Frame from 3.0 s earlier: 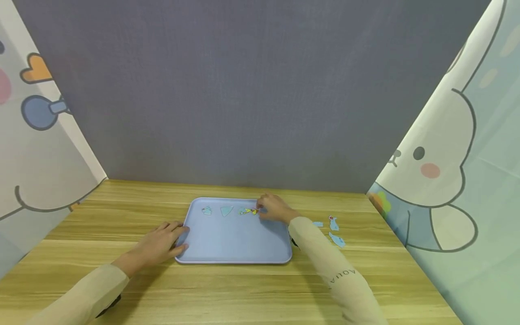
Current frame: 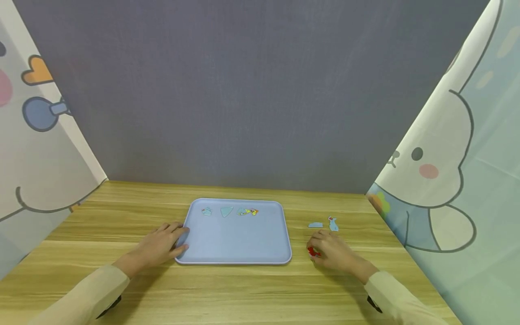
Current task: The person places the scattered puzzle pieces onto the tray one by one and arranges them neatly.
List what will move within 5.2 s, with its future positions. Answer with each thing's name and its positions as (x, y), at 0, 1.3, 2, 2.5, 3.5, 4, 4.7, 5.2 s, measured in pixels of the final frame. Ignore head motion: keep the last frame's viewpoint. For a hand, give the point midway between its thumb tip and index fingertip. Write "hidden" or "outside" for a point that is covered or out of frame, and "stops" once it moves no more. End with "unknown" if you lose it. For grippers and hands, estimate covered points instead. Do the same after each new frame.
red cartoon piece: (312, 251) (311, 249) (303, 238) (294, 228) (279, 217) (273, 212) stops
right hand: (311, 260) (309, 256) (301, 244) (291, 233) (275, 222) (269, 218) (265, 217) (265, 218)

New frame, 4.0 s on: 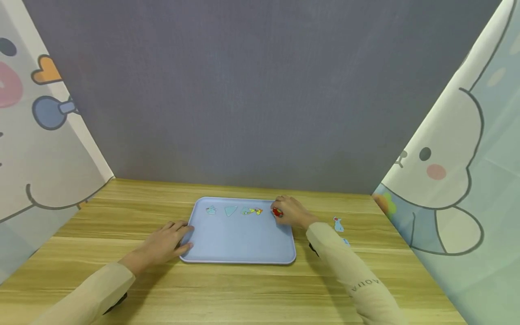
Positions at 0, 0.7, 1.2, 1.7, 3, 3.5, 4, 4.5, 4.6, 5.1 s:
right hand: (274, 217) (270, 217) (269, 218) (269, 219) (302, 233) (315, 240) (323, 248) stops

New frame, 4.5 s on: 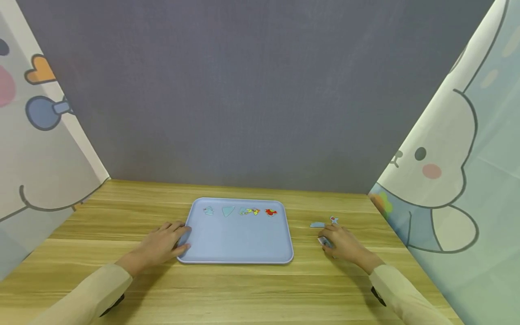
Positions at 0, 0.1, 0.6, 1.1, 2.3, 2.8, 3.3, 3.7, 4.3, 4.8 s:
long blue piece with white end: (324, 242) (324, 242) (324, 243) (324, 243) (324, 244) (324, 243) (319, 241) (312, 237) (296, 231) (279, 232)
right hand: (323, 247) (323, 247) (322, 248) (324, 249) (323, 249) (323, 249) (317, 245) (309, 241) (293, 236) (276, 238)

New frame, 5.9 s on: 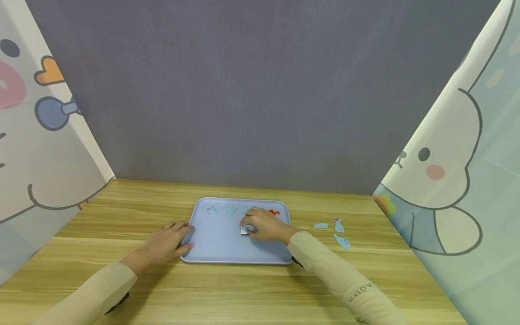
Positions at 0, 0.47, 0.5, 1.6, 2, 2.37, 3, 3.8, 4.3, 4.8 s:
long blue piece with white end: (248, 229) (233, 227) (232, 227) (208, 224) stops
right hand: (243, 233) (228, 232) (227, 232) (201, 228) (198, 229) (197, 229) (198, 229) (218, 231) (233, 227) (251, 227)

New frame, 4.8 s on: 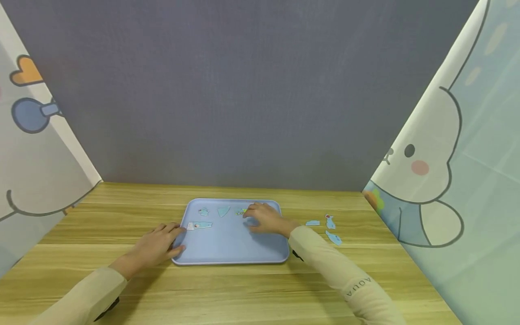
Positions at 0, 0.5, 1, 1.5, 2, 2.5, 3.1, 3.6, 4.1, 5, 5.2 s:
short plain light blue piece: (313, 223) (313, 223) (313, 223) (313, 223) (313, 223) (313, 223) (312, 223) (312, 224) (311, 223) (302, 221) (299, 222)
right hand: (244, 227) (265, 228) (284, 226) (300, 226) (310, 228) (315, 228) (315, 229) (315, 229) (315, 229) (306, 227) (302, 228)

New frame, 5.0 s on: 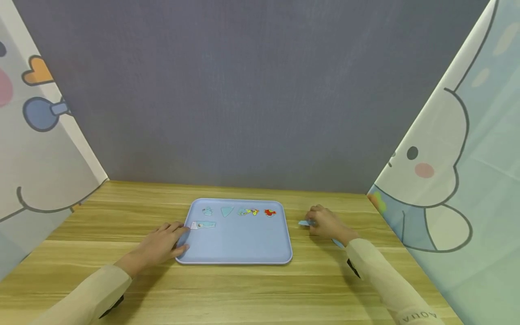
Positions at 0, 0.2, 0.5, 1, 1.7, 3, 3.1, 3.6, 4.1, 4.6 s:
short plain light blue piece: (306, 222) (302, 223) (296, 222) (282, 224) (263, 225) (234, 223) (232, 223) (225, 224) stops
right hand: (309, 229) (306, 230) (299, 229) (286, 230) (265, 229) (236, 227) (233, 227) (226, 229) stops

